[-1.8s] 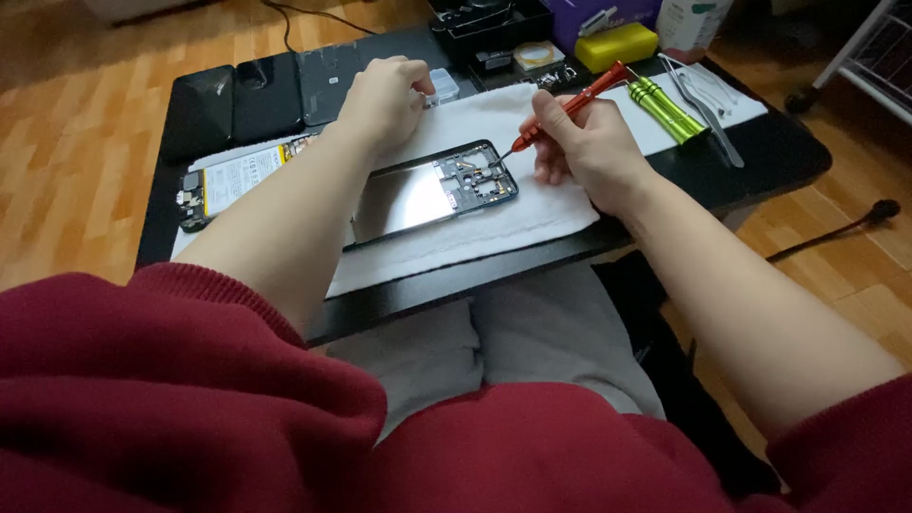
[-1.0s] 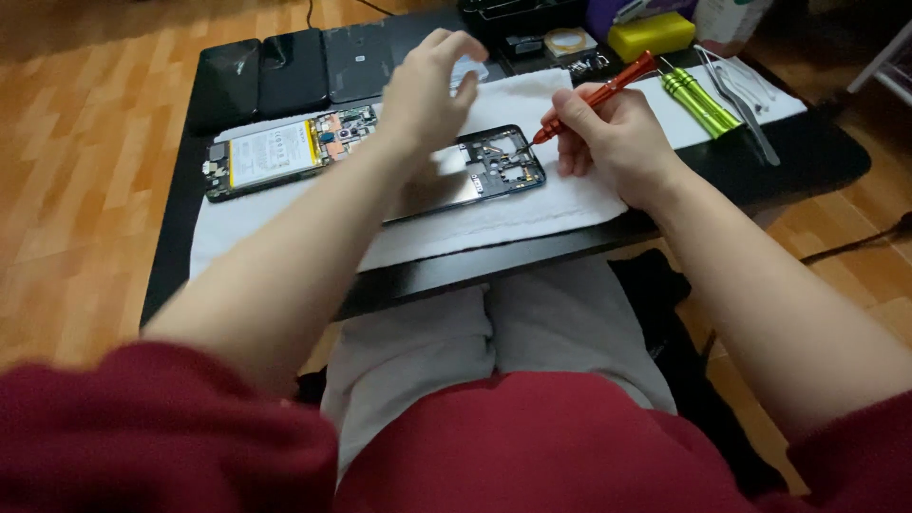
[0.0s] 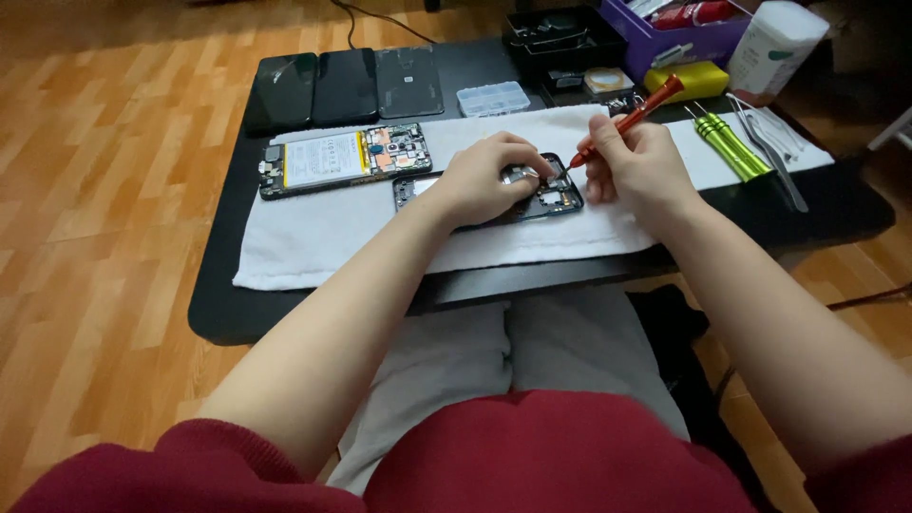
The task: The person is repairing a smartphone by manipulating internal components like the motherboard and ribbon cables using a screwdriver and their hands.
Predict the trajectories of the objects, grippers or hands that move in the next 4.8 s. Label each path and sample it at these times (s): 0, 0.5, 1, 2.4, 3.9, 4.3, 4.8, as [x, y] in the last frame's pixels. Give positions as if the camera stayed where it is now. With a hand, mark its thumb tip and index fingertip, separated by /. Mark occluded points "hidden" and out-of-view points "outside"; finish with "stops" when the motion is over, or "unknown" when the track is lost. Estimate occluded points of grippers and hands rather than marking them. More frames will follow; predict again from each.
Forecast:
red precision screwdriver: [624, 124] [626, 127] [630, 126] [568, 116] [680, 54] [681, 46] [662, 66]
left hand: [538, 180]/[551, 174] [537, 184]/[552, 173] [549, 189]/[552, 176] [536, 151]/[537, 155] [513, 177]/[547, 166] stops
right hand: [596, 116]/[580, 152] [600, 114]/[583, 151] [600, 117]/[586, 150] [536, 171]/[541, 166] [646, 96]/[690, 79] [651, 77]/[674, 72] [654, 93]/[655, 96]

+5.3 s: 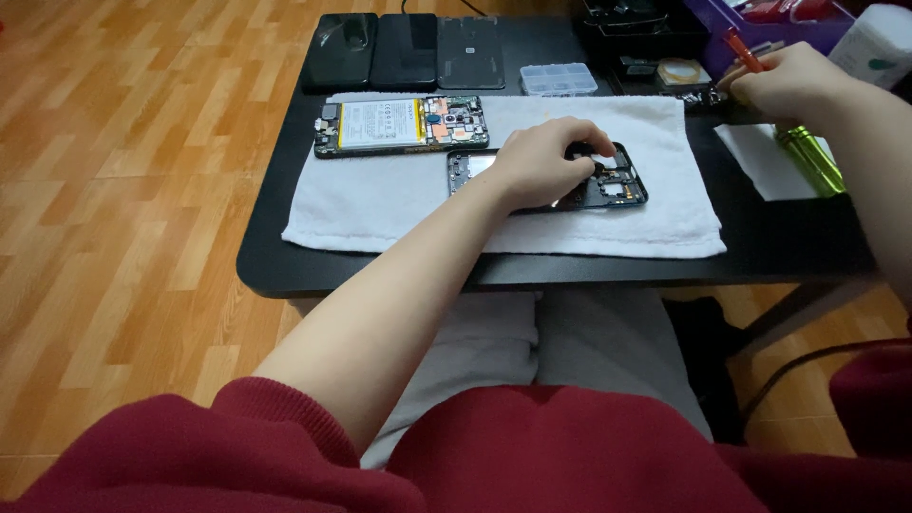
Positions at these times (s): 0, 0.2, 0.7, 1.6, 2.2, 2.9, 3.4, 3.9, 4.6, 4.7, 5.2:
red precision screwdriver: [750, 60] [784, 14] [726, 45] [723, 102] [742, 95] [769, 103] [748, 102] [737, 101] stops
black phone frame with silver plate: [549, 181] [554, 179] [557, 175] [558, 175] [561, 175] [526, 51] [498, 40] [502, 39] [518, 44] stops
left hand: [579, 160]/[612, 157] [583, 161]/[616, 159] [581, 154]/[610, 120] [591, 147]/[598, 137] [547, 157]/[541, 148] [486, 41]/[486, 48] [463, 37]/[458, 28] [436, 31]/[450, 27] [482, 64]/[492, 35] [495, 78]/[505, 48] [495, 89]/[504, 65]
right hand: [740, 86]/[722, 89] [742, 41]/[761, 36] outside/[659, 52] [693, 74]/[693, 92] [737, 72]/[694, 94] [774, 80]/[725, 93] [746, 79]/[700, 99] [738, 79]/[689, 104] [730, 84]/[684, 111] stops

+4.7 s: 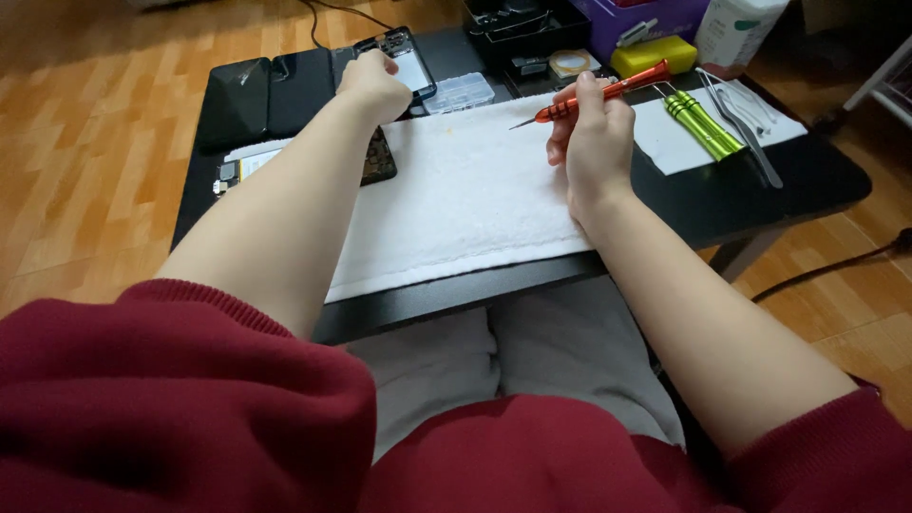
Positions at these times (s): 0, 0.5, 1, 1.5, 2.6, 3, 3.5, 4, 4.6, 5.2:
small clear plastic box: [459, 94] [459, 94] [472, 91] [495, 88] [477, 93] stops
left hand: [391, 103]/[395, 71] [392, 114]/[397, 88] [451, 102]/[464, 79] [488, 102]/[491, 89] [401, 110]/[404, 91] [380, 109]/[405, 95] [371, 111]/[407, 104] [371, 107]/[413, 103] [374, 113]/[413, 103] [381, 113]/[413, 100]

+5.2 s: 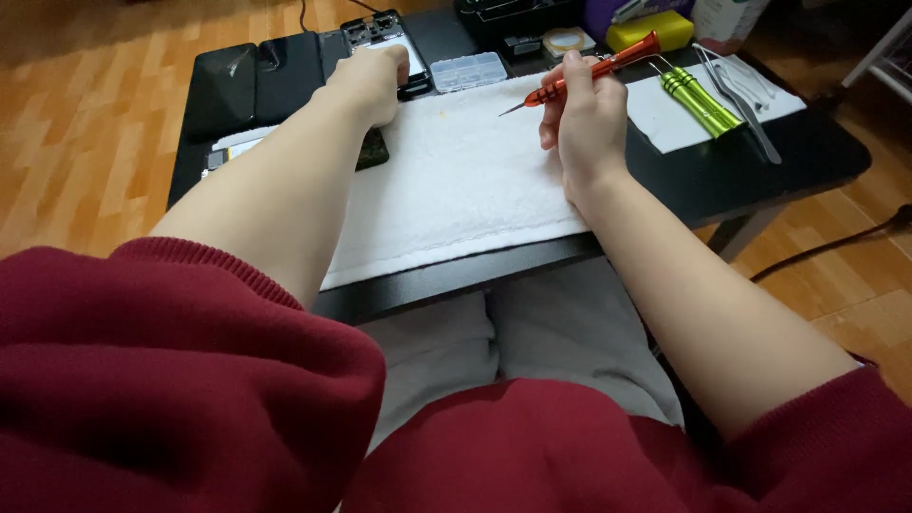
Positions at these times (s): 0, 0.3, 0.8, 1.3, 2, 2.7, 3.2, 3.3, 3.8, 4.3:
black phone frame with silver plate: [392, 50] [391, 49] [412, 47] [407, 52] [410, 49] [397, 37] [393, 46] stops
left hand: [371, 97]/[403, 84] [367, 99]/[403, 84] [372, 103]/[394, 83] [370, 102]/[394, 80] [398, 95]/[403, 88] [378, 97]/[395, 78] [375, 100]/[394, 83] [381, 95]/[393, 82] [382, 91]/[391, 83] [362, 89]/[374, 60]

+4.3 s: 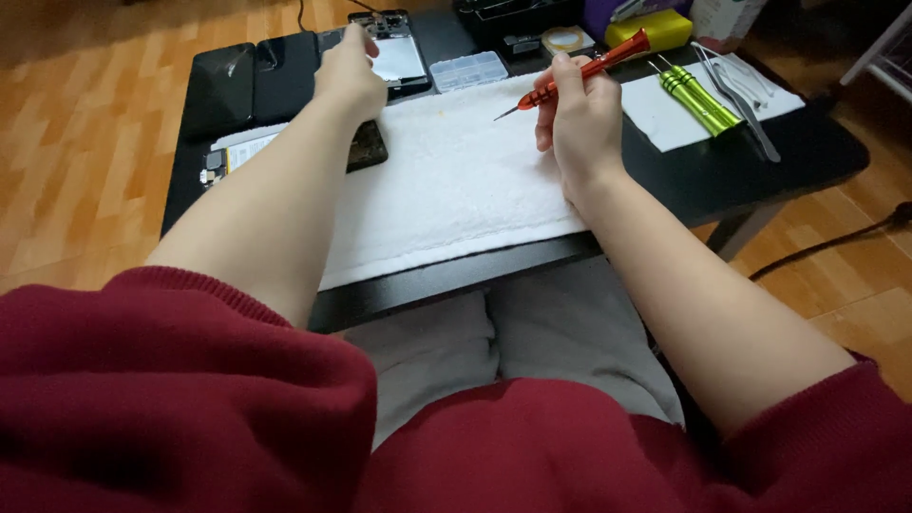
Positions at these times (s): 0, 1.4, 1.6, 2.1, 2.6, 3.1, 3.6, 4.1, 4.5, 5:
left hand: [362, 90]/[374, 60] [371, 93]/[383, 91] stops

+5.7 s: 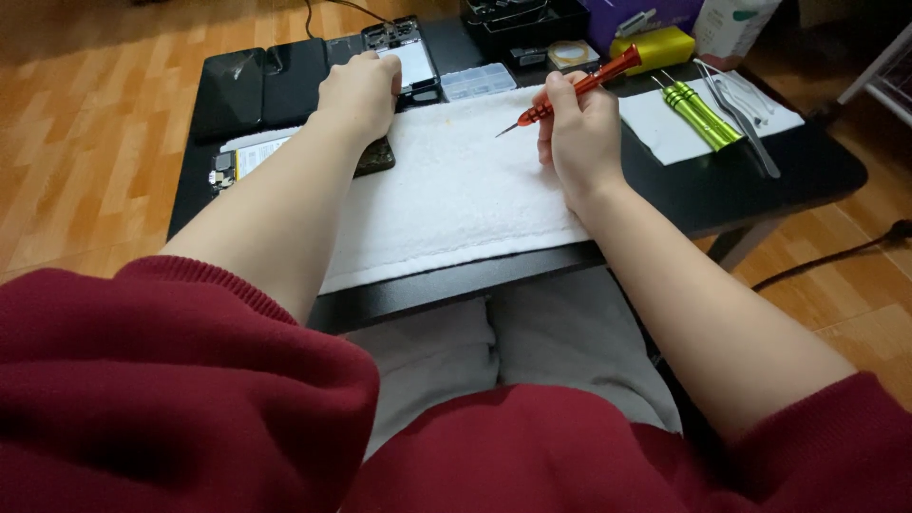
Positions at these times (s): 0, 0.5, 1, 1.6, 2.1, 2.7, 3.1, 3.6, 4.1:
red precision screwdriver: [576, 88] [575, 87] [578, 86] [578, 86] [581, 85] [597, 81] [585, 91] [574, 100] [575, 102]
opened phone with battery and motherboard: [369, 157] [369, 157] [318, 154] [321, 152] [322, 154] [406, 151] [431, 170] stops
left hand: [373, 97]/[393, 95] [395, 86]/[385, 77] [363, 177]/[326, 117] [365, 181]/[333, 111] [347, 111]/[327, 126] [441, 63]/[410, 118] [455, 91]/[433, 148] [450, 98]/[436, 132] [442, 107]/[437, 136]
right hand: [554, 73]/[537, 109] [555, 71]/[539, 106] [558, 70]/[542, 104] [559, 71]/[542, 104] [561, 69]/[544, 100] [570, 59]/[562, 91] [528, 76]/[556, 113] [519, 91]/[539, 123] [522, 96]/[544, 125]

